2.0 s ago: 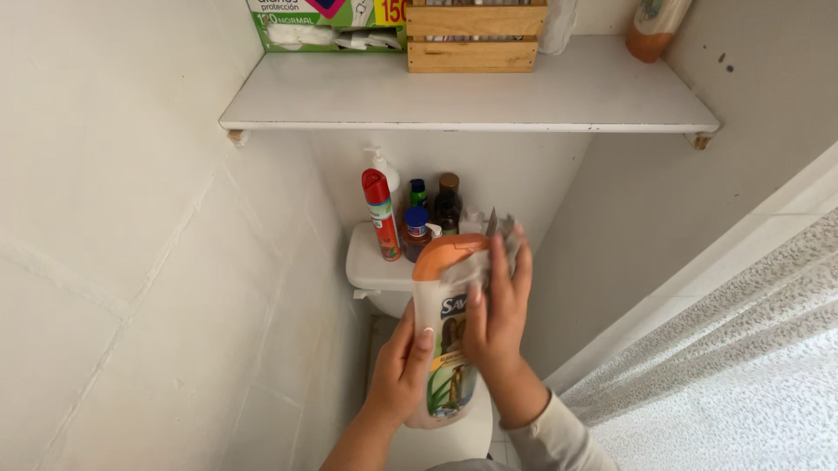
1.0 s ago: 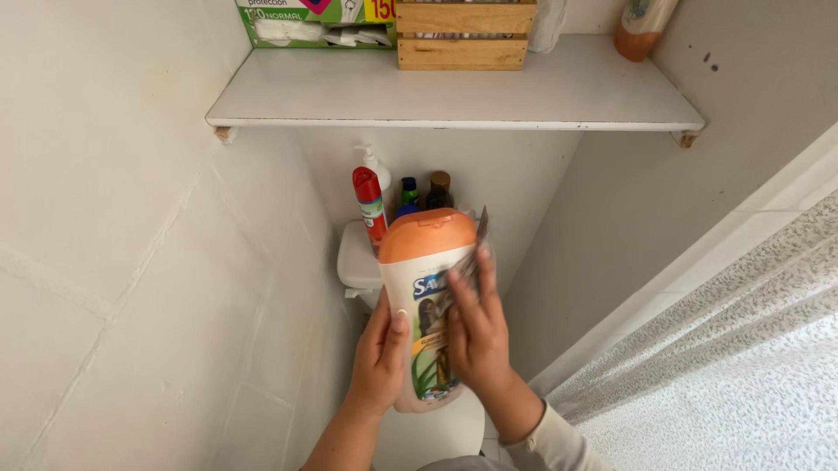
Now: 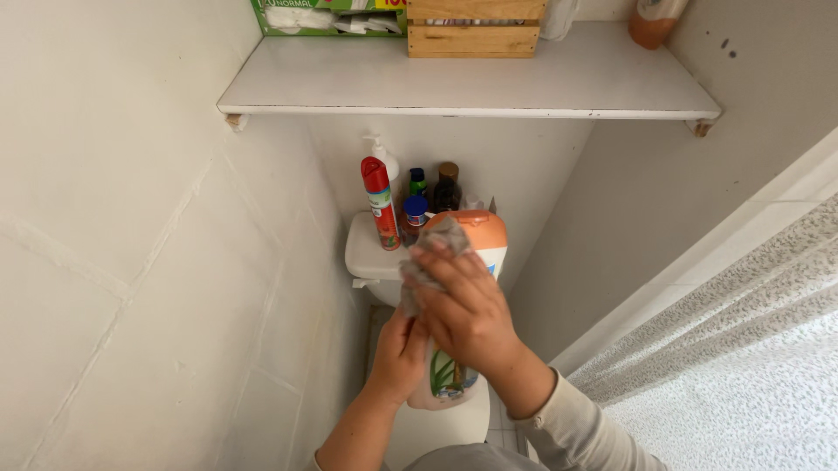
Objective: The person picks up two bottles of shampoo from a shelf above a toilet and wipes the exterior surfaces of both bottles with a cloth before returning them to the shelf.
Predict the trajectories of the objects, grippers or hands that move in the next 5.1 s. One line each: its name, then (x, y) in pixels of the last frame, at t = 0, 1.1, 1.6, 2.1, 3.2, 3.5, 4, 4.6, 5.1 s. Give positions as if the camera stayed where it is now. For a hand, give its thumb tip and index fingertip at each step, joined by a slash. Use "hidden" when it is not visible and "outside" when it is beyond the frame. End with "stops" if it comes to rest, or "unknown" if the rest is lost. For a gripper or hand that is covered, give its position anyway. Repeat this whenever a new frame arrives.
white Savital shampoo bottle with orange cap: (458, 309) (470, 310) (461, 293) (471, 305) (462, 296) (471, 303) (436, 277) (413, 264) (418, 263)
gray cleaning cloth: (435, 255) (445, 241) (480, 290) (489, 230) (509, 262) (452, 278) (438, 313) (434, 308) (432, 299)
left hand: (426, 311)/(434, 285) (447, 314)/(447, 287) (442, 300)/(433, 261) (452, 303)/(447, 268) (440, 309)/(432, 265) (451, 328)/(445, 297) (402, 284)/(402, 249) (376, 284)/(371, 246) (383, 285)/(376, 248)
right hand: (429, 296)/(411, 272) (429, 284)/(409, 256) (459, 300)/(510, 251) (470, 267)/(464, 232) (492, 268)/(521, 226) (446, 314)/(419, 293) (431, 334)/(419, 311) (429, 344)/(429, 306) (404, 348)/(403, 306)

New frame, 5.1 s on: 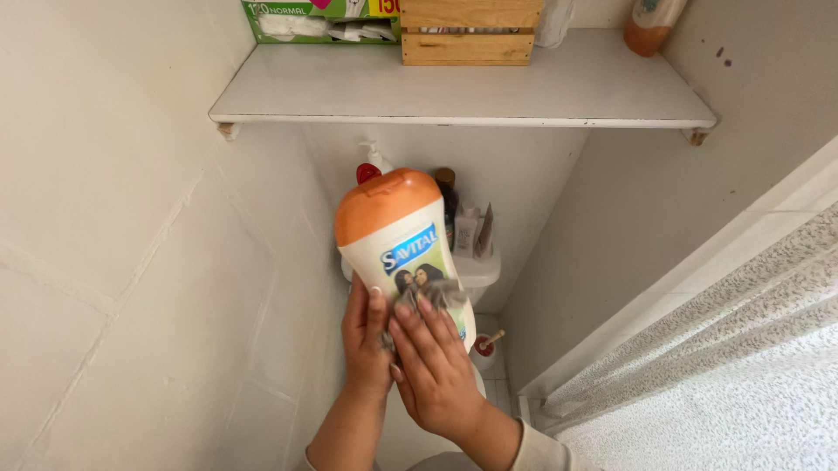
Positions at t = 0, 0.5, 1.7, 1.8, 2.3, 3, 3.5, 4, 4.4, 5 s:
white Savital shampoo bottle with orange cap: (412, 272) (431, 285) (435, 324) (433, 321) (416, 329) (371, 319) (351, 294) (348, 276) (380, 298) (371, 299)
gray cleaning cloth: (426, 309) (445, 267) (434, 269) (461, 262) (449, 274) (371, 346) (378, 354) (381, 346) (398, 314) (388, 343)
left hand: (376, 294)/(371, 256) (397, 295)/(395, 261) (413, 322)/(417, 294) (407, 325)/(407, 289) (388, 333)/(389, 297) (334, 336)/(343, 299) (316, 323)/(314, 281) (309, 306)/(312, 268) (341, 315)/(346, 275) (331, 325)/(334, 284)
right hand: (396, 358)/(396, 316) (409, 319)/(412, 274) (430, 295)/(426, 250) (442, 283)/(449, 235) (424, 310)/(425, 277) (365, 392)/(368, 346) (356, 399)/(355, 356) (352, 398)/(342, 354) (385, 352)/(383, 312) (366, 399)/(358, 365)

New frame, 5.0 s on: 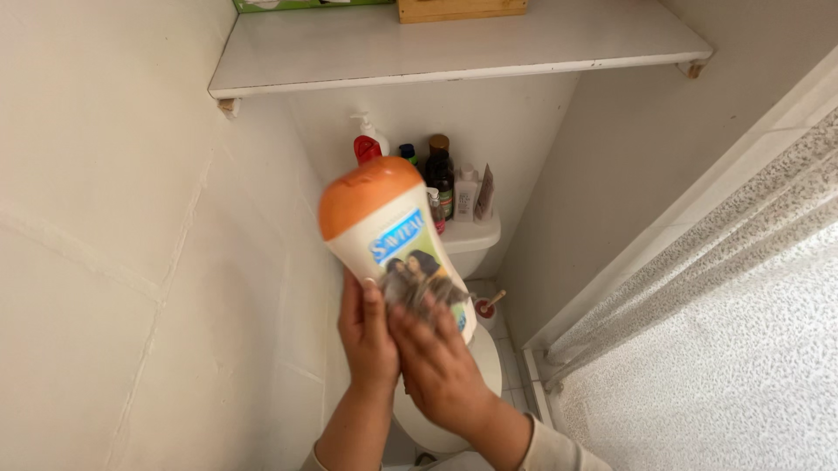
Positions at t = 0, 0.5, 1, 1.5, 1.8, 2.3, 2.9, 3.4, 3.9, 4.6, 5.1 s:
white Savital shampoo bottle with orange cap: (402, 259) (389, 270) (397, 272) (417, 271) (424, 245) (443, 230) (439, 219) (461, 228) (464, 231) (423, 228) (458, 227)
gray cleaning cloth: (426, 298) (408, 312) (438, 290) (456, 293) (486, 303) (492, 289) (504, 287) (489, 270) (490, 243) (564, 254) (484, 275)
left hand: (370, 287)/(361, 250) (353, 301)/(343, 261) (360, 299)/(356, 259) (384, 293)/(376, 253) (395, 272)/(384, 234) (419, 257)/(401, 223) (418, 245)/(399, 211) (434, 250)/(418, 218) (438, 252)/(424, 215) (384, 247)/(376, 210) (433, 254)/(415, 216)
right hand: (412, 355)/(402, 323) (408, 369)/(394, 334) (418, 344)/(409, 303) (464, 318)/(457, 263) (479, 339)/(462, 308) (481, 331)/(473, 298) (489, 311)/(480, 286) (482, 335)/(469, 302) (487, 301)/(472, 276) (603, 233)/(563, 220) (485, 324)/(477, 295)

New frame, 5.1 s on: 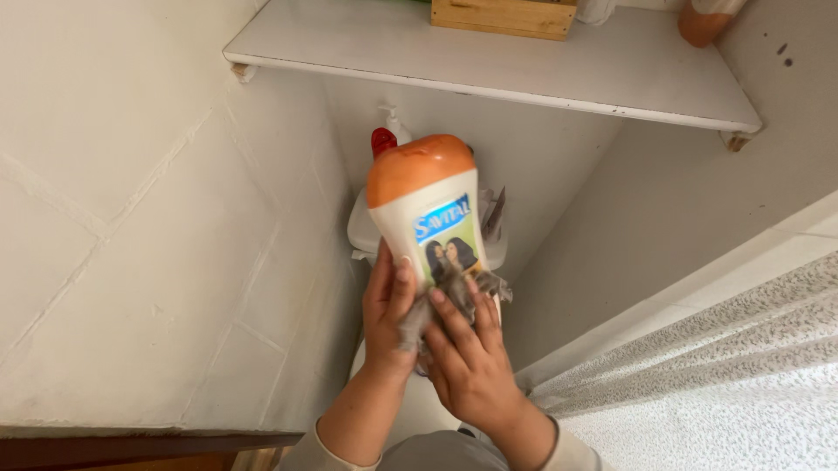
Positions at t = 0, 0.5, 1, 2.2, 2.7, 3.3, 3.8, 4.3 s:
white Savital shampoo bottle with orange cap: (437, 246) (444, 265) (462, 277) (412, 252) (410, 244) (425, 246) (429, 245) (455, 276)
gray cleaning cloth: (452, 301) (482, 286) (525, 211) (463, 308) (445, 331) (474, 280) (446, 260) (487, 317)
left hand: (401, 266)/(400, 224) (413, 276)/(411, 231) (429, 283)/(431, 240) (372, 267)/(374, 225) (375, 265)/(372, 223) (387, 263)/(386, 221) (390, 257)/(395, 221) (413, 280)/(419, 239)
right hand: (440, 350)/(437, 319) (493, 266)/(486, 246) (488, 244)/(514, 212) (467, 317)/(469, 280) (415, 367)/(418, 364) (436, 324)/(446, 285) (419, 313)/(412, 265) (505, 265)/(496, 237)

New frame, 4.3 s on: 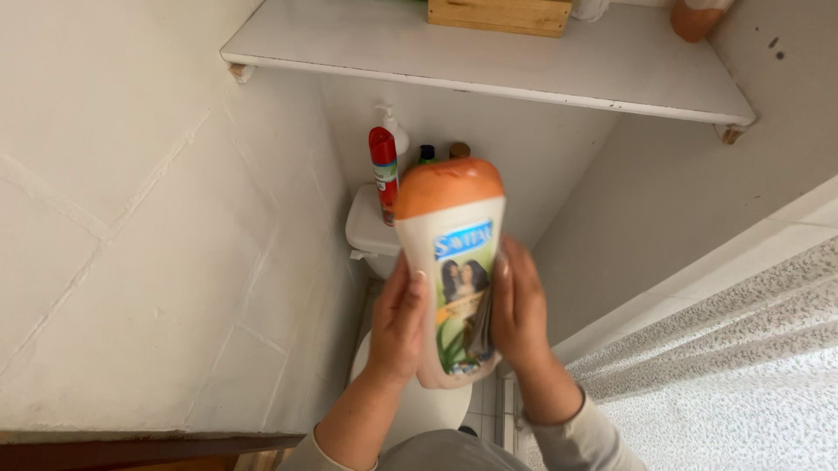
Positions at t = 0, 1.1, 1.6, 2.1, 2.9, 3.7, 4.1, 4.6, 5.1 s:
white Savital shampoo bottle with orange cap: (454, 273) (434, 270) (438, 244) (421, 247) (438, 252) (463, 271) (438, 266) (463, 283) (461, 280)
gray cleaning cloth: (487, 314) (441, 316) (449, 266) (494, 311) (454, 290) (470, 279) (492, 302) (510, 241) (470, 236)
left hand: (412, 279)/(417, 238) (396, 277)/(397, 235) (401, 262)/(400, 221) (375, 260)/(380, 221) (402, 270)/(404, 230) (427, 283)/(429, 243) (401, 280)/(404, 233) (440, 285)/(437, 242) (430, 281)/(441, 253)
right hand: (503, 262)/(494, 234) (416, 351)/(409, 321) (413, 321)/(410, 278) (508, 268)/(479, 261) (423, 344)/(413, 304) (442, 328)/(432, 291) (501, 293)/(490, 272) (489, 272)/(510, 227) (449, 278)/(440, 233)

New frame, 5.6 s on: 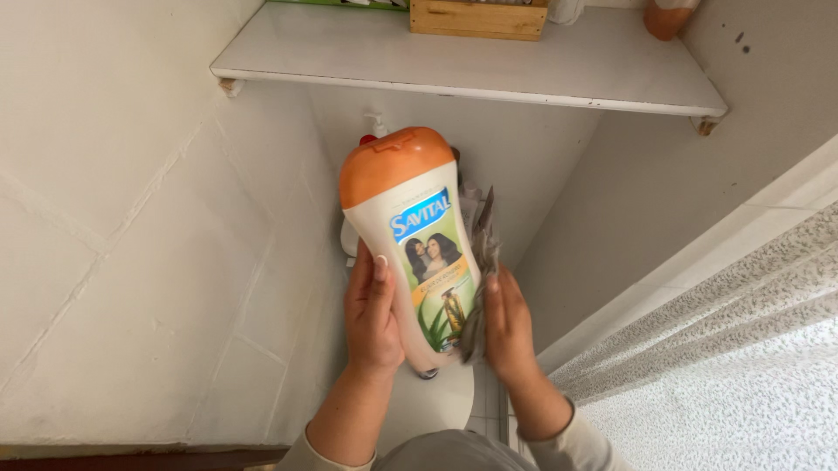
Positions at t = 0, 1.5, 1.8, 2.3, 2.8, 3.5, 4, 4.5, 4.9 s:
white Savital shampoo bottle with orange cap: (419, 251) (439, 269) (452, 272) (434, 259) (394, 239) (423, 253) (418, 233) (417, 234) (444, 265)
gray cleaning cloth: (481, 288) (471, 300) (474, 237) (479, 276) (481, 288) (459, 312) (446, 294) (494, 322) (480, 345)
left hand: (377, 261)/(379, 216) (402, 268)/(405, 225) (419, 269)/(420, 233) (393, 265)/(399, 230) (355, 252)/(360, 215) (395, 267)/(393, 226) (386, 254)/(377, 218) (379, 246)/(383, 213) (431, 252)/(411, 179)
right hand: (493, 291)/(492, 259) (481, 280)/(489, 244) (439, 284)/(449, 241) (487, 270)/(487, 232) (477, 318)/(476, 284) (468, 292)/(473, 255) (420, 345)/(414, 308) (493, 290)/(475, 279) (493, 291)/(461, 291)

